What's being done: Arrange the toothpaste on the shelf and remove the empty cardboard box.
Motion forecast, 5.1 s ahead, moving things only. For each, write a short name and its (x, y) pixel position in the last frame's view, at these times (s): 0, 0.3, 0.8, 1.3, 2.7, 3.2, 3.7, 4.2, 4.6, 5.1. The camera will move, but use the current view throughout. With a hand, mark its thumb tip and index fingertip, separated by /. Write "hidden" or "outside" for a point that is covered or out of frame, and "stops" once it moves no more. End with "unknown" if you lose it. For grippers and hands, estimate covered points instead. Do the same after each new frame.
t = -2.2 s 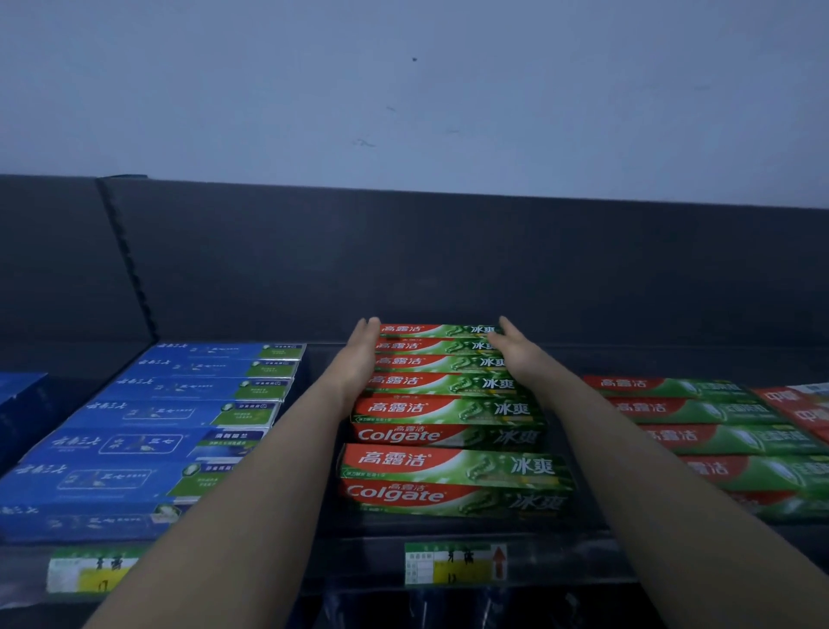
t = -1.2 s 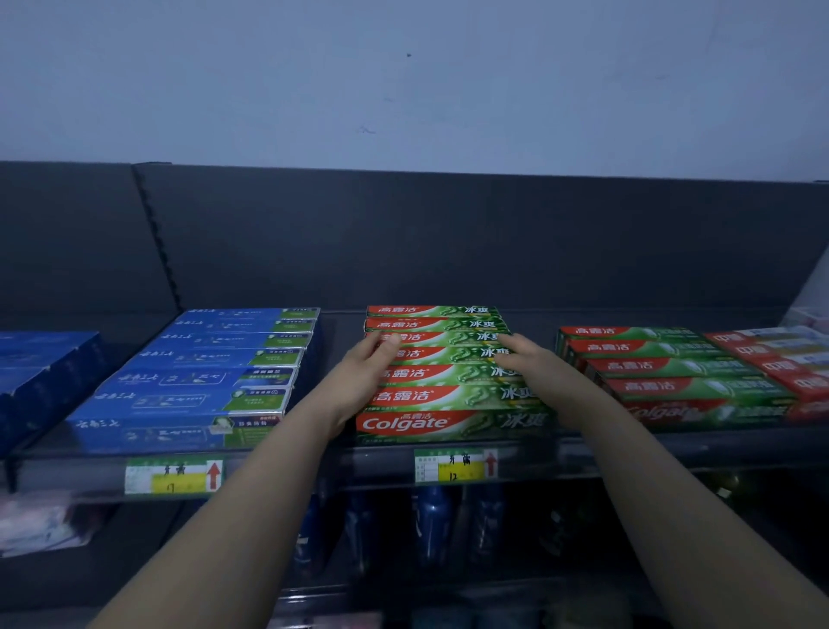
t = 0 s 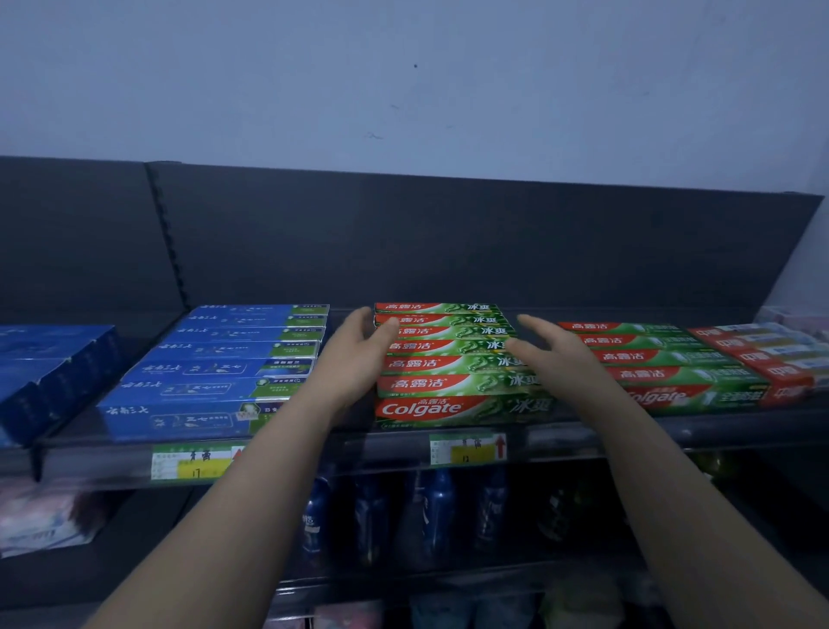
left hand: (398, 316)/(379, 304) (344, 304)/(334, 286) (119, 367)/(144, 340) (56, 523)/(102, 472) outside outside outside outside unknown
right hand: (507, 337)/(519, 310) (466, 334)/(479, 303) (295, 393)/(328, 355) (226, 581)/(287, 515) unknown

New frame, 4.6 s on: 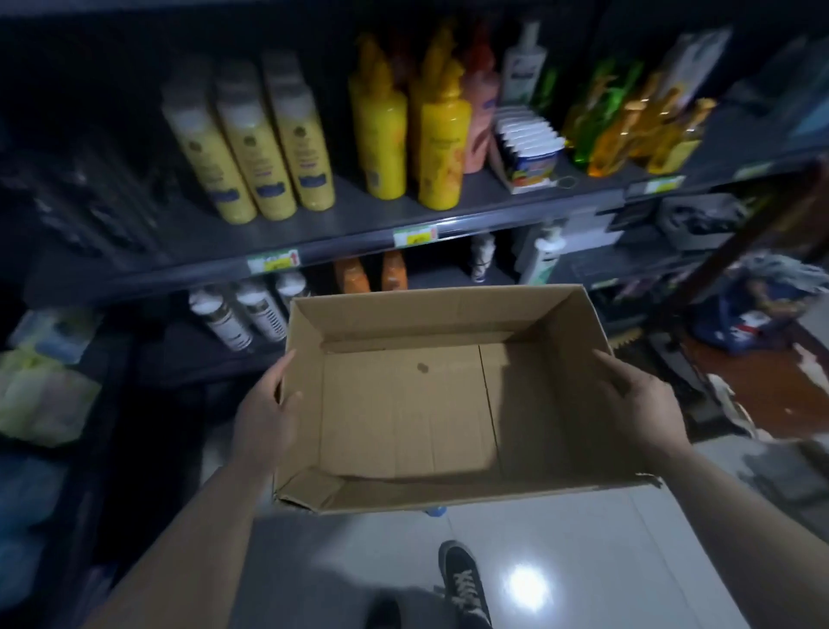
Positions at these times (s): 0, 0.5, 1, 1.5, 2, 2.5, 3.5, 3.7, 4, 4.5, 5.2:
empty brown cardboard box: (451, 399) (655, 493) outside outside outside hidden hidden hidden hidden hidden hidden
left hand: (297, 395)/(295, 350) (488, 375)/(514, 332) outside outside outside outside unknown
right hand: (601, 386)/(593, 354) outside outside outside unknown

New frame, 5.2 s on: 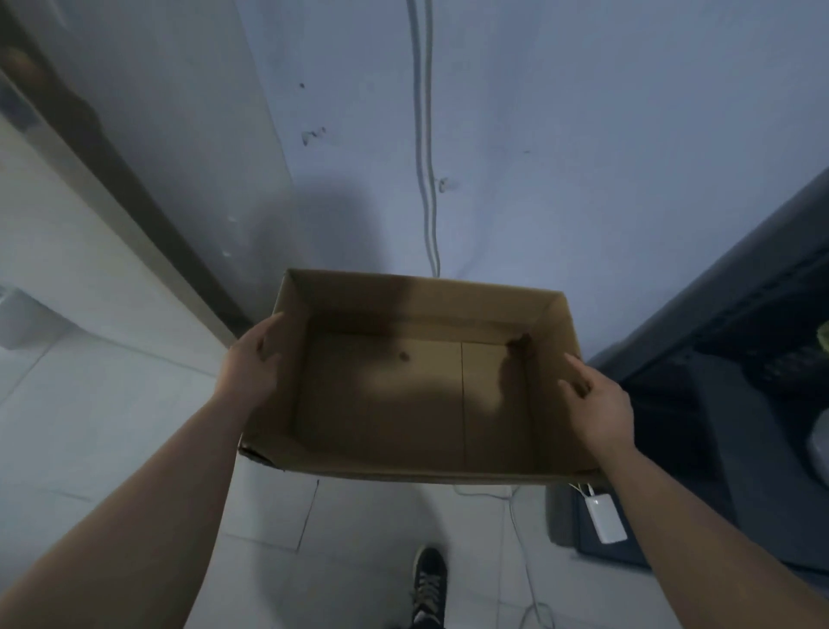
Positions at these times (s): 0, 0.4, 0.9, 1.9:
empty brown cardboard box: (421, 379) (423, 343) (420, 340) (407, 333)
left hand: (274, 351)/(278, 311) (309, 321)/(313, 289) (320, 315)/(328, 287) (315, 256)/(305, 228)
right hand: (560, 382)/(568, 353) (534, 351)/(542, 329) (517, 353)/(530, 334) (493, 304)/(512, 278)

